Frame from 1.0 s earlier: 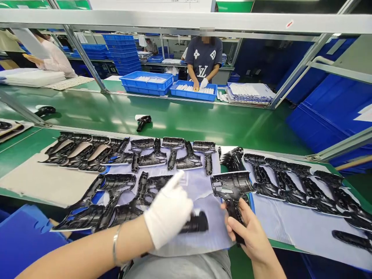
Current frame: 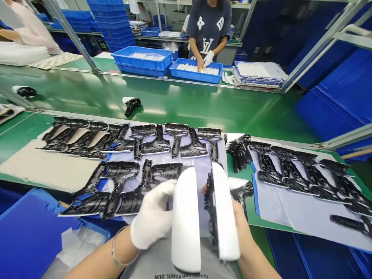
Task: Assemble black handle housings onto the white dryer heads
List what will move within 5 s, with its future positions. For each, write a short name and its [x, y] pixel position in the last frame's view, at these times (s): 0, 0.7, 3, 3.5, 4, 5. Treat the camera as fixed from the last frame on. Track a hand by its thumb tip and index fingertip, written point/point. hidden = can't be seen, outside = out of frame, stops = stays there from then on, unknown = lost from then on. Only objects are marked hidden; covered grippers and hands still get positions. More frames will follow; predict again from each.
black and white dryer housing half: [223, 211] [204, 229] [158, 215] [179, 224] [173, 223] [172, 199]
black and white dryer housing half: [186, 217] [185, 230] [156, 204] [178, 229] [170, 229] [173, 204]
left hand: [190, 209]/[183, 195] [190, 215]/[187, 207] [173, 187]/[185, 182] [163, 211]/[173, 183] [153, 206]/[173, 182] [158, 223]/[157, 169]
right hand: [205, 205]/[201, 189] [196, 212]/[188, 196] [180, 246]/[156, 262] [206, 201]/[179, 274] [215, 209]/[180, 273] [189, 219]/[170, 228]

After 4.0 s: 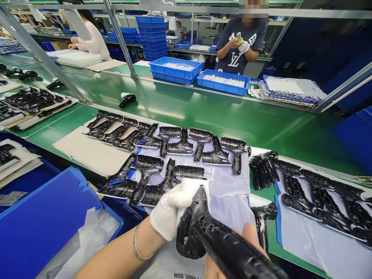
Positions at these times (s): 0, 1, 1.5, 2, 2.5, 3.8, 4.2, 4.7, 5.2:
black and white dryer housing half: [205, 225] [208, 208] [207, 194] [217, 194] [228, 203] [244, 238] [253, 248] hidden hidden
black and white dryer housing half: [196, 231] [202, 215] [206, 208] [215, 214] [227, 227] hidden hidden hidden hidden
left hand: [192, 203]/[208, 185] [200, 220]/[196, 170] [199, 233]/[194, 175] [207, 244]/[197, 180] [206, 228]/[201, 188] outside/[213, 204] outside/[214, 205] outside/[210, 224] outside/[198, 241]
right hand: [247, 222]/outside [225, 225]/[201, 229] [210, 242]/[198, 222] [207, 234]/[202, 234] [211, 231]/[200, 215] [217, 204]/[208, 193] [224, 198]/[214, 187] [244, 209]/[228, 198] [257, 240]/[230, 252]

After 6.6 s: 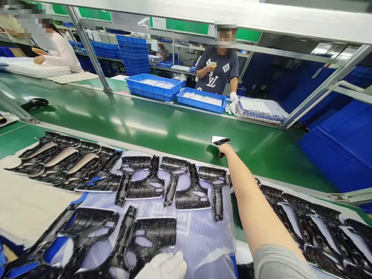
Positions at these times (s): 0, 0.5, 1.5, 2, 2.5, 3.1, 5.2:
black and white dryer housing half: [215, 154] [216, 148] [92, 168] stops
black and white dryer housing half: [214, 157] [215, 150] [91, 171] stops
black and white dryer housing half: [214, 181] [214, 181] [229, 194] outside outside outside outside
black and white dryer housing half: [193, 195] [193, 195] [167, 203] outside outside outside outside

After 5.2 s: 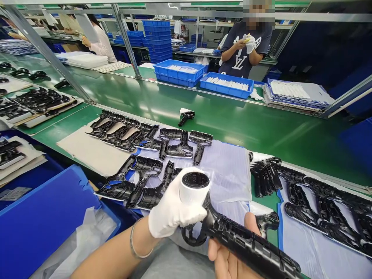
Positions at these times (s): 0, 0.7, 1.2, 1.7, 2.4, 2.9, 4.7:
black and white dryer housing half: [212, 217] [210, 197] [215, 189] [223, 187] [238, 204] [250, 226] [220, 177]
black and white dryer housing half: [205, 223] [204, 204] [214, 202] [222, 206] [239, 229] [252, 255] [218, 190]
left hand: [205, 209]/[201, 174] [207, 217]/[200, 168] [211, 226]/[202, 170] [215, 242]/[205, 174] [221, 261]/[210, 187] [227, 278]/[216, 199] [198, 166]/[212, 186]
right hand: [249, 216]/[208, 265] [230, 233]/[206, 215] [213, 240]/[208, 214] [206, 231]/[210, 229] [215, 224]/[212, 193] [219, 205]/[209, 198] [236, 177]/[229, 167]

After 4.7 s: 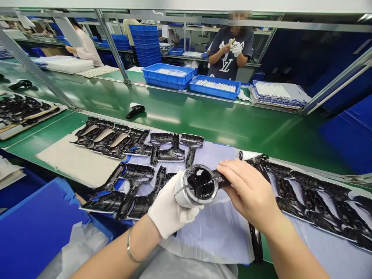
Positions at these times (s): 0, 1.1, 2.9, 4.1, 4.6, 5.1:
black and white dryer housing half: [206, 180] [224, 128] [177, 121] stops
black and white dryer housing half: [205, 194] [224, 130] [177, 122] stops
black and white dryer housing half: [192, 145] [192, 145] [223, 225] [204, 241] [192, 205] [173, 223]
black and white dryer housing half: [172, 153] [172, 153] [199, 222] [181, 241] [184, 213] [166, 214]
left hand: [187, 170]/[202, 188] [197, 203]/[200, 203] [192, 218]/[200, 201] [175, 243]/[200, 196] [192, 206]/[191, 183] [180, 197]/[198, 182]
right hand: [224, 178]/[217, 168] [220, 125]/[222, 124] [216, 225]/[209, 205] [200, 262]/[190, 222] [222, 243]/[208, 208] outside/[180, 244]

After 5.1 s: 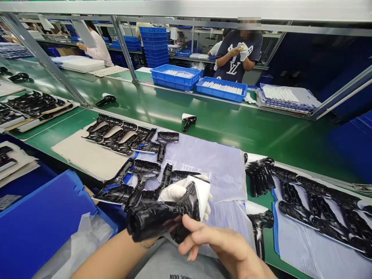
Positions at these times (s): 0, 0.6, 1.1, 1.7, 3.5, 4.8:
black and white dryer housing half: [181, 215] [205, 210] [210, 193] [213, 187] [228, 219] [229, 211]
black and white dryer housing half: [176, 206] [199, 216] [209, 204] [212, 204] [227, 244] [224, 226]
left hand: [188, 191]/[204, 180] [202, 211]/[196, 174] [202, 222]/[194, 173] [206, 240]/[197, 178] [210, 263]/[206, 195] [204, 230]/[208, 184]
right hand: outside/[191, 231] [236, 211]/[194, 243] [216, 249]/[198, 221] [205, 240]/[200, 223] [213, 202]/[204, 187] [239, 189]/[222, 191]

